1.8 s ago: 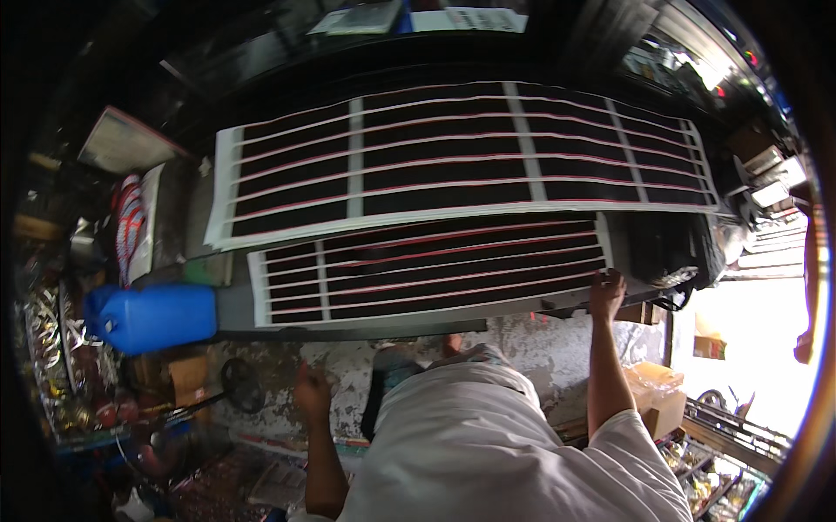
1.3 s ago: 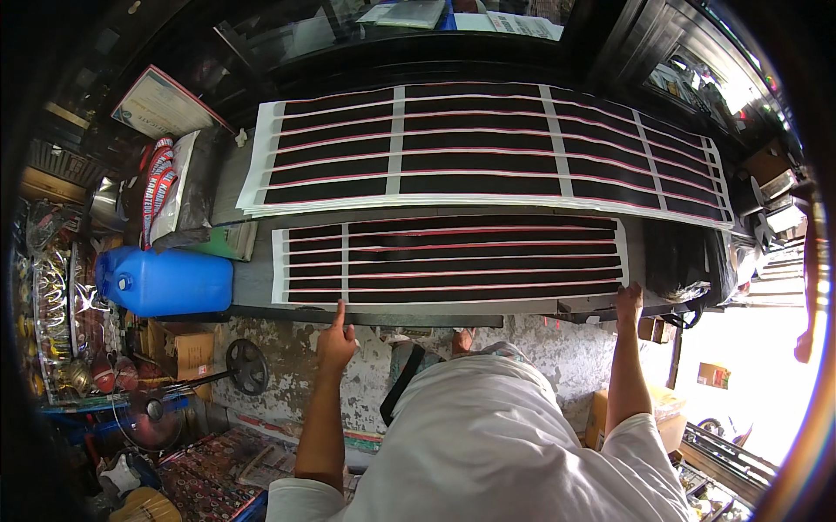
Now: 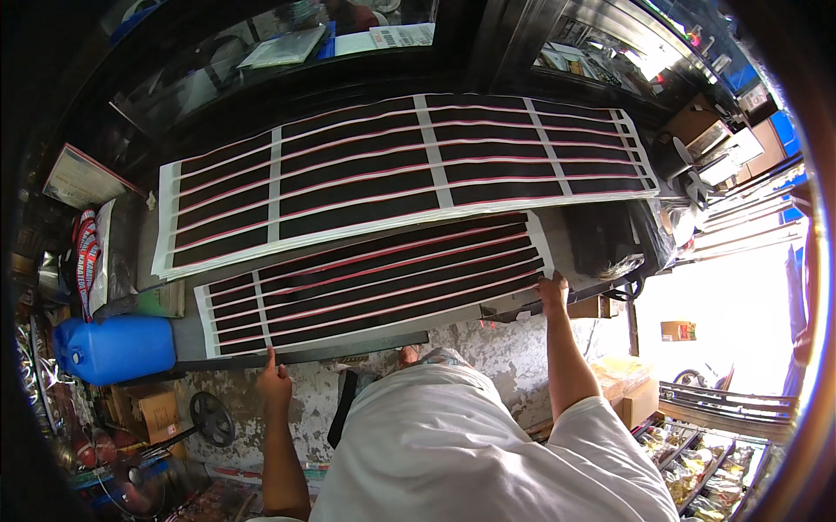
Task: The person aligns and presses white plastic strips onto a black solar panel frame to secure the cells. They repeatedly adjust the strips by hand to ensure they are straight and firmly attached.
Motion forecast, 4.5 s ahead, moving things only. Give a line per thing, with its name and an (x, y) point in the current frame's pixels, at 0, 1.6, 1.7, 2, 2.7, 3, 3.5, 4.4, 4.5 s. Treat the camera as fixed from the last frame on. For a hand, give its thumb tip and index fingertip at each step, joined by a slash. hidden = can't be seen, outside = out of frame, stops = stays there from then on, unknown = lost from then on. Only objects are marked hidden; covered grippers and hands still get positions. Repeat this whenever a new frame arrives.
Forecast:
short white sheet with black red-edged straps: (379, 283) (363, 289) stops
left hand: (280, 368)/(267, 344) (281, 371)/(258, 347) (280, 372)/(257, 348) (279, 367)/(254, 343) (278, 369)/(253, 344) (294, 374)/(268, 350) (306, 368)/(286, 344) (316, 364)/(297, 340) (316, 364)/(297, 341)
right hand: (540, 277)/(542, 271) (538, 282)/(538, 282) (537, 282)/(536, 282) (535, 281)/(534, 281) (539, 283)/(542, 277) (533, 290)/(534, 279) (390, 338)/(376, 324) (363, 345)/(351, 331) (372, 343)/(359, 329)

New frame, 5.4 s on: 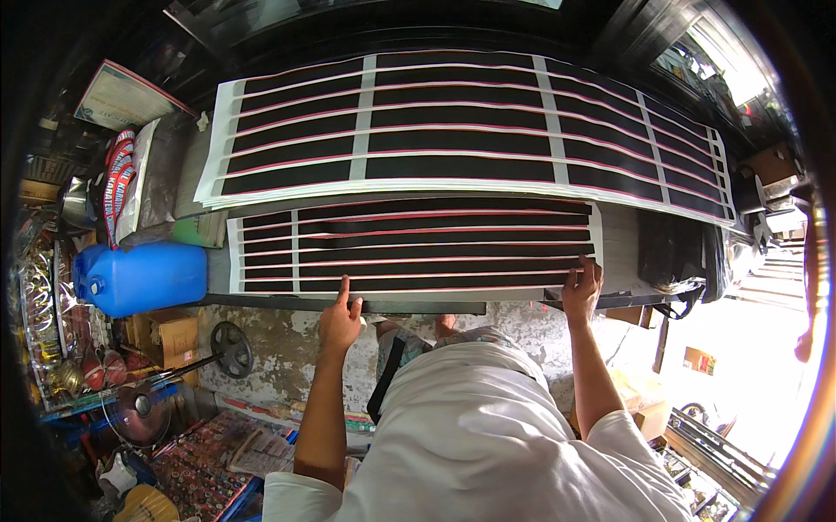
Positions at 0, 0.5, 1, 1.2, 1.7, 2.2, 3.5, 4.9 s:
left hand: (361, 300)/(345, 275) (374, 297)/(359, 271) (364, 300)/(347, 277) (368, 298)/(351, 276) (349, 296)/(328, 277) (338, 296)/(322, 275) (329, 297)/(318, 274) (306, 279)/(293, 260)
right hand: (575, 271)/(582, 256) (584, 267)/(598, 259) (586, 267)/(600, 259) (585, 269)/(599, 260) (586, 271)/(600, 263) (527, 265)/(528, 249) (381, 295)/(371, 270) (570, 230)/(578, 227)

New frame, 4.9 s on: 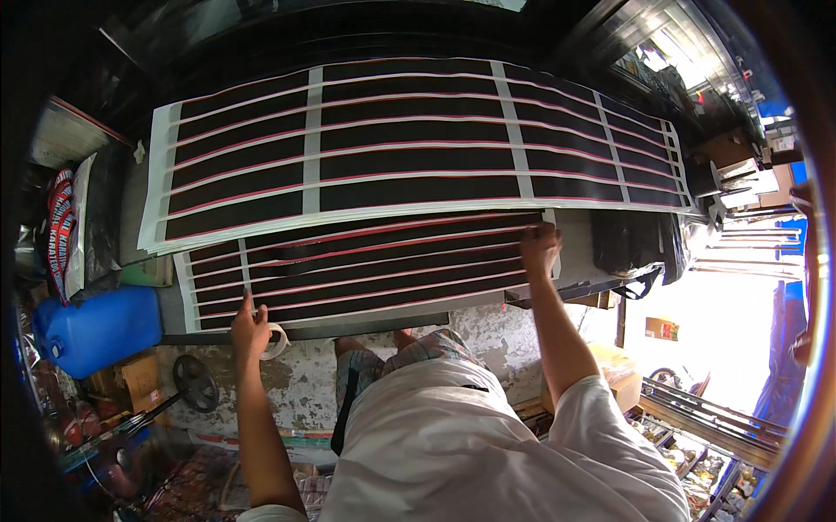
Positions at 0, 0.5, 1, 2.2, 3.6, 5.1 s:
roll of masking tape: (270, 342) (246, 322) (256, 315) (252, 320) (257, 328) (281, 332)
left hand: (260, 308)/(244, 289) (239, 290)/(228, 268) (247, 285)/(236, 261) (245, 287)/(234, 263) (246, 301)/(237, 276) (276, 298)/(261, 275)
right hand: (522, 227)/(530, 224) (527, 211)/(536, 212) (541, 213)/(545, 211) (538, 215)/(544, 212) (544, 223)/(549, 225) (544, 233)/(550, 224)

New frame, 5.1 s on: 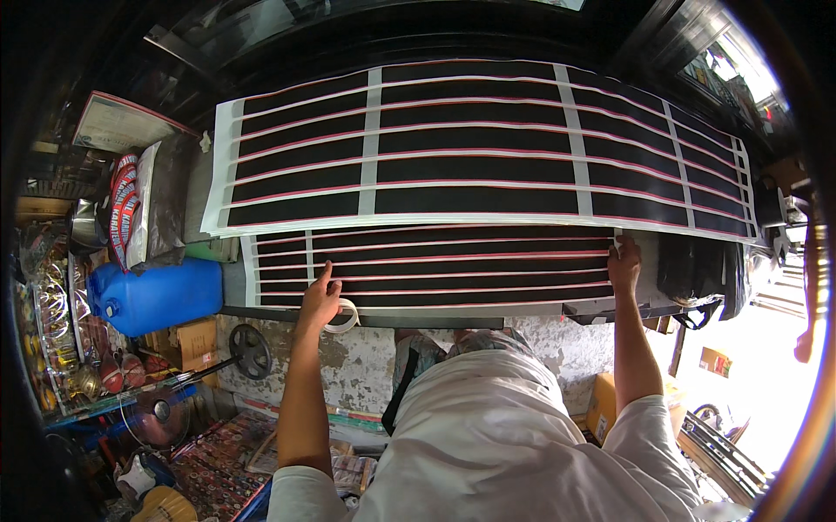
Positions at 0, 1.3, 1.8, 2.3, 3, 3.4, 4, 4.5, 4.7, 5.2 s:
roll of masking tape: (340, 316) (343, 319) (323, 345) stops
left hand: (339, 283)/(327, 260) (335, 287)/(319, 265) (317, 313)/(302, 290) stops
right hand: (612, 248)/(618, 239) (614, 251)/(619, 239) (375, 326)/(365, 295) (333, 297)/(327, 267) (340, 293)/(333, 263) (347, 289)/(334, 263) (352, 284)/(340, 264) (347, 270)/(331, 254) stops

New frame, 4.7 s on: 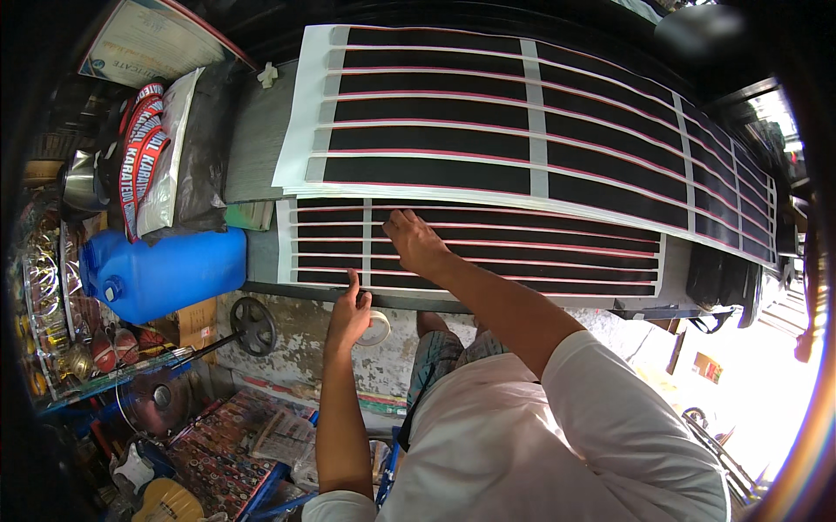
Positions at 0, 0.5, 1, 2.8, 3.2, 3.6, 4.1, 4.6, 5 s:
roll of masking tape: (372, 328) (373, 328) (373, 329) (433, 343) hidden hidden hidden hidden hidden
left hand: (369, 295)/(351, 268) (369, 297)/(351, 268) (369, 296)/(351, 267) (434, 336)/(425, 312) (443, 326)/(425, 298) (438, 336)/(421, 310) (433, 335)/(418, 308) (436, 336)/(421, 311) (437, 336)/(424, 312)
right hand: (403, 246)/(387, 229) (399, 244)/(383, 229) (431, 247)/(414, 222) (473, 322)/(467, 305) (452, 259)/(449, 229) (426, 233)/(429, 205) stops

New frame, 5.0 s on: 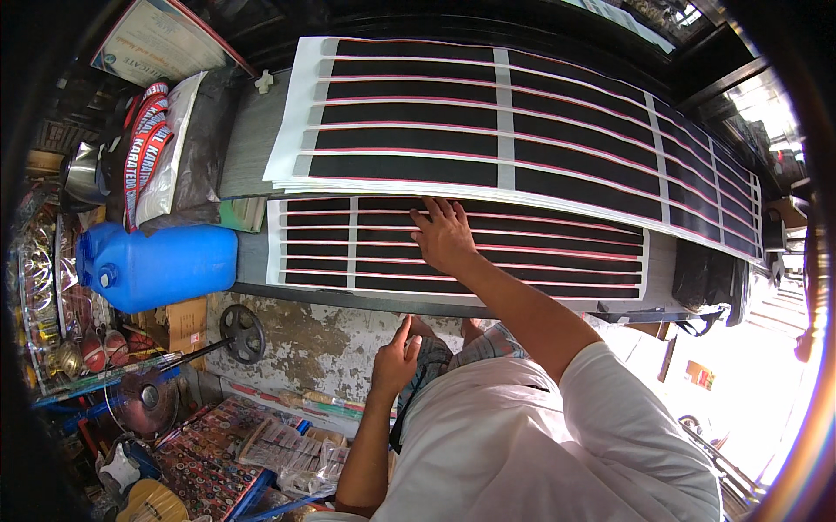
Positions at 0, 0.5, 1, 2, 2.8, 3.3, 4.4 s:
roll of masking tape: hidden hidden hidden (440, 328) (450, 311) (448, 313) (435, 344)
left hand: (420, 338)/(408, 315) (422, 336)/(411, 314) (422, 333)/(408, 310) (439, 341)/(435, 312) (457, 306)/(459, 305) (455, 312)/(457, 321) (439, 340)/(444, 346)
right hand: (416, 235)/(415, 211) (421, 232)/(417, 213) (435, 227)/(432, 209) (442, 301)/(443, 299) (484, 228)/(479, 224) (461, 203)/(457, 192) (474, 236)/(469, 235)

